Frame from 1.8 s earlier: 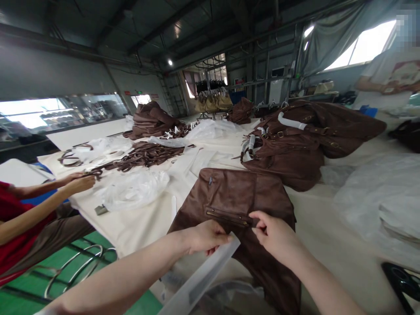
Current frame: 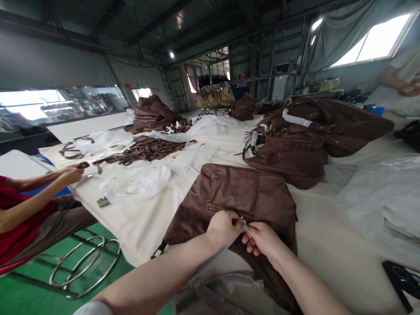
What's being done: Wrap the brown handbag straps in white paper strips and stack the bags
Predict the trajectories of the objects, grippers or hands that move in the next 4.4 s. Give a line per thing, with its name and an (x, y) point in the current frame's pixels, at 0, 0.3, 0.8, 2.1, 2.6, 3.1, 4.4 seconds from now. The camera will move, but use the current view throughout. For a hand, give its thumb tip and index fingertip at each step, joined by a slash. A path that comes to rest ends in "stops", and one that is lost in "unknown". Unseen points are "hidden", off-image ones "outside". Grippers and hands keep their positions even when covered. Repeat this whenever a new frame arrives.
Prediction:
white paper strip: (223, 248) (244, 223) (243, 225) hidden hidden (243, 224) (212, 265)
left hand: (241, 220)/(240, 228) (243, 238)/(244, 233) (241, 241)/(245, 234) unknown

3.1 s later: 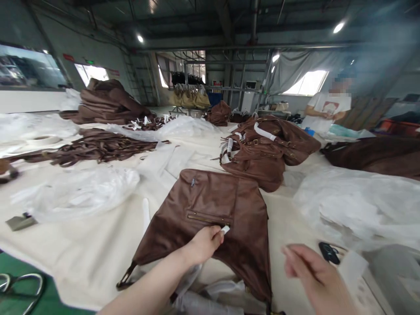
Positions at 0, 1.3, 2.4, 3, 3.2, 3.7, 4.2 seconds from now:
white paper strip: (225, 230) (196, 280) (228, 237) (229, 234) (228, 235) (204, 294) (203, 297)
left hand: (225, 233)/(220, 245) (225, 240)/(222, 249) (220, 252)/(222, 242) (222, 245)/(224, 253) (226, 240)/(225, 249) (221, 246)/(224, 243) (224, 249)/(228, 251)

